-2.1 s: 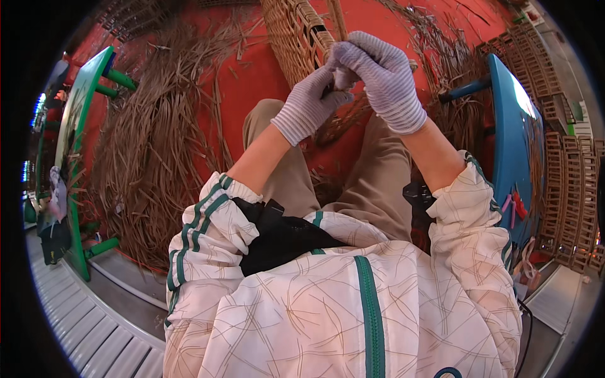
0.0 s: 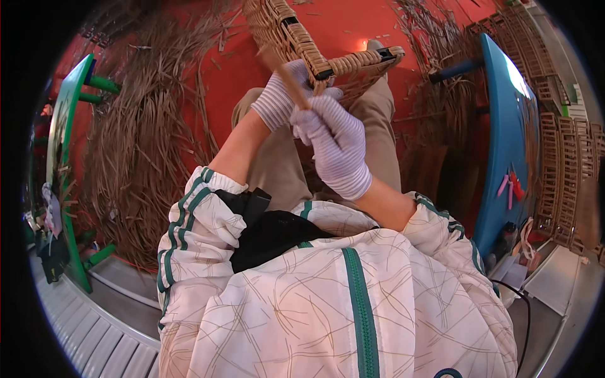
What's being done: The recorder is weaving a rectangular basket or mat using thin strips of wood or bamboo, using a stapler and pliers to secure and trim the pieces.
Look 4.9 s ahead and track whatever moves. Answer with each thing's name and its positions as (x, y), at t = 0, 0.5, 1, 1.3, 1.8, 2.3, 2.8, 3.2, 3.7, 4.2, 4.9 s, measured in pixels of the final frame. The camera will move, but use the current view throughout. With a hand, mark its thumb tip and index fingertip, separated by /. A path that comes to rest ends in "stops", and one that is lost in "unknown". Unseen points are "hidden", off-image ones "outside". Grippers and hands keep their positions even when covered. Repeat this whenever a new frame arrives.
woven rectangular basket: (317, 57) (314, 57) (301, 61) (324, 62) (339, 60) (334, 63) (334, 60) (332, 59) (324, 59) (315, 58) (319, 47)
thin brown weaving strip: (295, 93) (379, 74) (284, 170) (280, 174) (265, 175) (274, 158) (266, 159) (261, 154) (263, 140) (274, 140) (282, 112)
left hand: (334, 81)/(329, 74) (332, 96)/(322, 78) (264, 101)/(272, 92) (272, 74)/(262, 63) (318, 70)/(326, 46) (310, 68)/(320, 48) (307, 62)/(319, 48) (304, 63)/(323, 45) (303, 74)/(315, 52) (321, 47)/(314, 45) (332, 26)/(314, 40)
right hand: (298, 116)/(296, 116) (378, 79)/(361, 90) (298, 170)/(292, 160) (298, 172)/(289, 158) (285, 166)/(281, 156) (290, 147)/(280, 132) (289, 154)/(274, 143) (284, 151)/(270, 139) (279, 151)/(274, 137) (284, 154)/(283, 133) (289, 128)/(290, 110)

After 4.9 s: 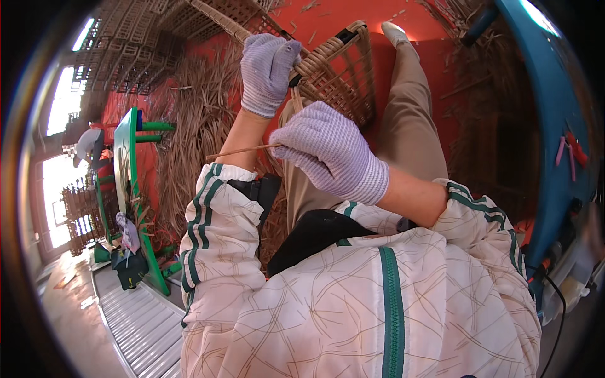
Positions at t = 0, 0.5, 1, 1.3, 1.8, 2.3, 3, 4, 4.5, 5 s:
woven rectangular basket: (312, 59) (319, 56) (319, 79) (323, 79) (311, 57) (320, 59) (315, 67) stops
thin brown weaving strip: (268, 146) (267, 115) (312, 16) (289, 15) (263, 41) (275, 50) (243, 60) (232, 59) (238, 73) hidden
left hand: (296, 41)/(296, 58) (302, 44)/(301, 60) (303, 50)/(303, 44) (292, 43)/(299, 45) (289, 48)/(296, 45) (295, 84)/(300, 74) (244, 59)/(256, 58) (226, 58)/(237, 46) (265, 70)/(255, 50) (291, 91)/(297, 61)
right hand: (280, 157)/(274, 143) (282, 135)/(275, 123) (310, 49)/(298, 46) (293, 24)/(284, 25) (330, 81)/(319, 65) (314, 133)/(298, 106) (343, 185)/(343, 183) (350, 190)/(353, 184) (358, 189)/(359, 185) (348, 164)/(348, 158)

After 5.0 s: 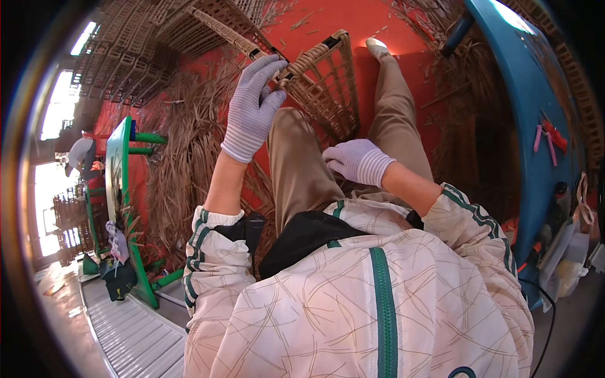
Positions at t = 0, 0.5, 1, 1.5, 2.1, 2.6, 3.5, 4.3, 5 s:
woven rectangular basket: (302, 77) (305, 78) (307, 76) (302, 78) (301, 71) (288, 78) (301, 75) (306, 78) (307, 79)
metal weaving tool with red cloth: (553, 133) (553, 133) (553, 133) (553, 133) (553, 133) (544, 123) (424, 105) (334, 99) (329, 94)
left hand: (279, 92)/(284, 66) (293, 87)/(291, 62) (294, 84)/(287, 62) (283, 83)/(279, 62) (265, 85)/(263, 65) (262, 91)/(258, 70) (289, 88)/(286, 63) stops
right hand: (331, 164)/(331, 160) (434, 114)/(430, 104) (534, 148)/(538, 144) (533, 151)/(535, 146) (549, 144)/(554, 143) (553, 127)/(555, 124) (421, 89)/(414, 79) (340, 108)/(341, 102) (338, 103)/(341, 97)

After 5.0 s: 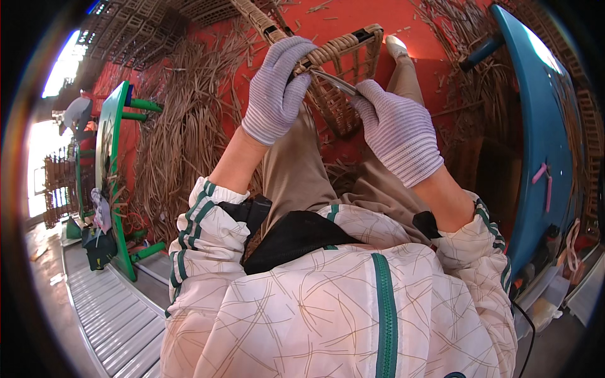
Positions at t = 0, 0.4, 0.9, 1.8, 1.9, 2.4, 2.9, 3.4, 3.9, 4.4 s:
woven rectangular basket: (326, 68) (325, 64) (313, 54) (326, 61) (327, 61) (325, 61) (325, 54) (314, 53) (309, 61) (309, 53)
metal weaving tool with red cloth: (350, 90) (339, 89) (320, 81) (347, 87) (348, 87) (345, 83) (340, 80) (341, 86) (349, 83) (351, 84)
right hand: (358, 102)/(362, 96) (341, 94)/(340, 91) (322, 84)/(324, 87) (342, 93)/(351, 94) (343, 93)/(351, 94) (335, 86)/(340, 82) (333, 83)/(343, 83) (330, 90)/(336, 91) (337, 86)/(344, 88) (338, 86)/(344, 87)

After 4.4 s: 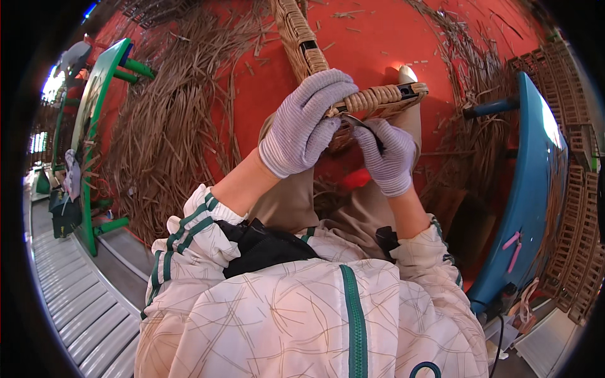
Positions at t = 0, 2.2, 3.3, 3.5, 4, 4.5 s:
woven rectangular basket: (345, 94) (326, 72) (347, 129) (353, 136) (356, 140) (355, 141)
metal weaving tool with red cloth: (369, 129) (372, 202) (488, 236) (506, 245) (516, 283) (516, 283)
left hand: (336, 120)/(356, 88) (328, 146)/(340, 121) (331, 140)/(346, 114) (331, 138)/(347, 112) (325, 126)/(344, 113) (324, 126)/(344, 115)
right hand: (357, 130)/(361, 132) (346, 160)/(357, 166) (531, 195)/(529, 196) (543, 223)/(546, 227) (398, 138)/(401, 121) (372, 159)/(377, 146)

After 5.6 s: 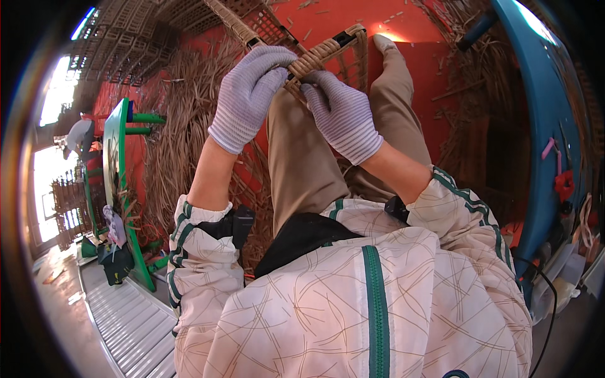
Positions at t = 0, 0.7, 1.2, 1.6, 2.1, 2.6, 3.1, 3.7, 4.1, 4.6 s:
thin brown weaving strip: hidden hidden (275, 84) (269, 90) (277, 85) (283, 84) (293, 81) (290, 85) (294, 83) (293, 77)
left hand: (280, 70)/(290, 58) (279, 70)/(291, 58) (274, 92)/(276, 63) (279, 92)/(276, 68) (283, 88)/(281, 73) (290, 88)/(290, 71) (285, 86)/(285, 74) (283, 94)/(281, 81) (284, 93)/(282, 80) (281, 84)/(283, 68)
right hand: (308, 88)/(310, 75) (310, 86)/(311, 77) (309, 81)/(305, 86) (310, 78)/(305, 85) (311, 79)/(309, 79) (311, 80)/(309, 78) (311, 76)/(306, 82) (307, 77)/(303, 85) stops

